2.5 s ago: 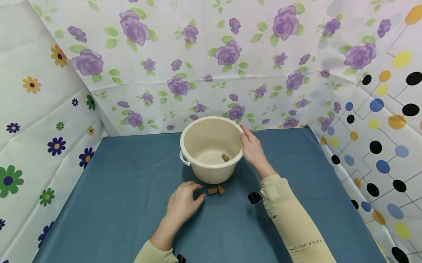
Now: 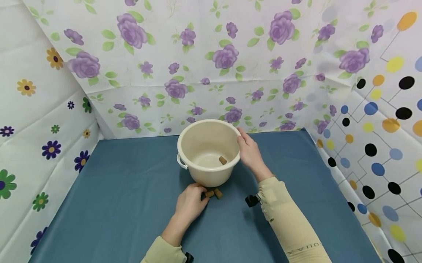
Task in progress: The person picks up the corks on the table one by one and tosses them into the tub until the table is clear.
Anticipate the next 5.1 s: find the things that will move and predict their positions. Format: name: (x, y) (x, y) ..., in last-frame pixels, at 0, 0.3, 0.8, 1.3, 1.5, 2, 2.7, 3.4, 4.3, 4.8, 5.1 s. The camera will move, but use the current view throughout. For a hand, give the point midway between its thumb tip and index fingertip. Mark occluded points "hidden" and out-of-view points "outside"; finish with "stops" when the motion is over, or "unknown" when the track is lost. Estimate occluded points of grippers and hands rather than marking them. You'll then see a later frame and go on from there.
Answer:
brown cork: (210, 194) (209, 194) (208, 194) (208, 194) (208, 194) (207, 194) (205, 193) (204, 192) (203, 189) (202, 187) (203, 183)
left hand: (205, 194) (205, 194) (204, 195) (204, 195) (204, 195) (203, 195) (201, 194) (200, 193) (199, 190) (199, 188) (200, 185)

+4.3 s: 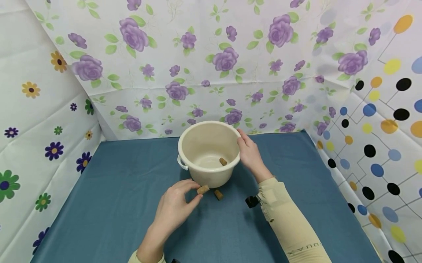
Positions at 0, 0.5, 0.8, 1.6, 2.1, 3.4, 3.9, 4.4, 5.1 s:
brown cork: (203, 189) (202, 187) (203, 184) (207, 170) (209, 163) (211, 157) (210, 157) (210, 153) (200, 160)
left hand: (200, 191) (199, 189) (200, 185) (204, 172) (205, 165) (207, 159) (207, 158) (207, 154) (209, 149)

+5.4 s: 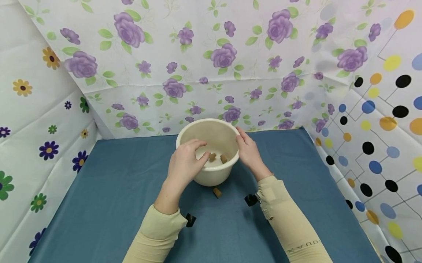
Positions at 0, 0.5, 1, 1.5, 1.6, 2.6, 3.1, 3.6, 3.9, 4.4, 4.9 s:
left hand: (207, 148) (207, 149) (210, 157) (219, 195) (218, 198) (213, 193) stops

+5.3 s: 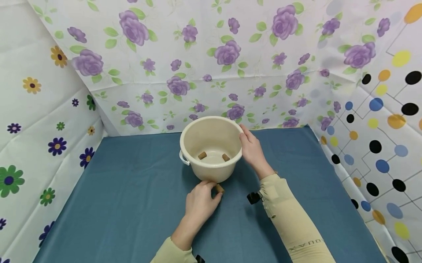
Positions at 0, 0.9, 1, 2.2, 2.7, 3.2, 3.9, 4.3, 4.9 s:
brown cork: (220, 188) (220, 187) (221, 187) (219, 181) (219, 175) (220, 166) (221, 155) (221, 151) (222, 146)
left hand: (218, 189) (218, 186) (218, 186) (216, 181) (216, 174) (217, 167) (219, 155) (219, 152) (219, 148)

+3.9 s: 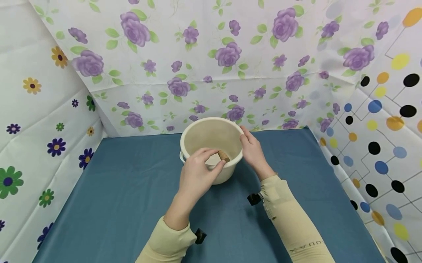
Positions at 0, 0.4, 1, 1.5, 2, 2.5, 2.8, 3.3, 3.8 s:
left hand: (220, 156) (219, 153) (219, 148) (216, 143) (195, 134) (183, 132) stops

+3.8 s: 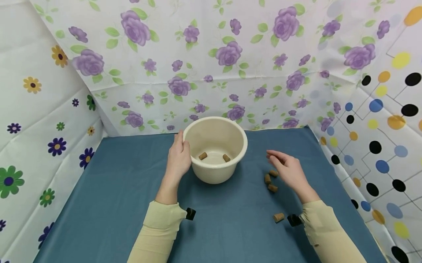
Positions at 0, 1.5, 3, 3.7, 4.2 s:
brown cork: (279, 217) (279, 217) (278, 215) (272, 206) (268, 198)
right hand: (264, 153) (275, 214) (274, 214) (269, 205) (264, 199)

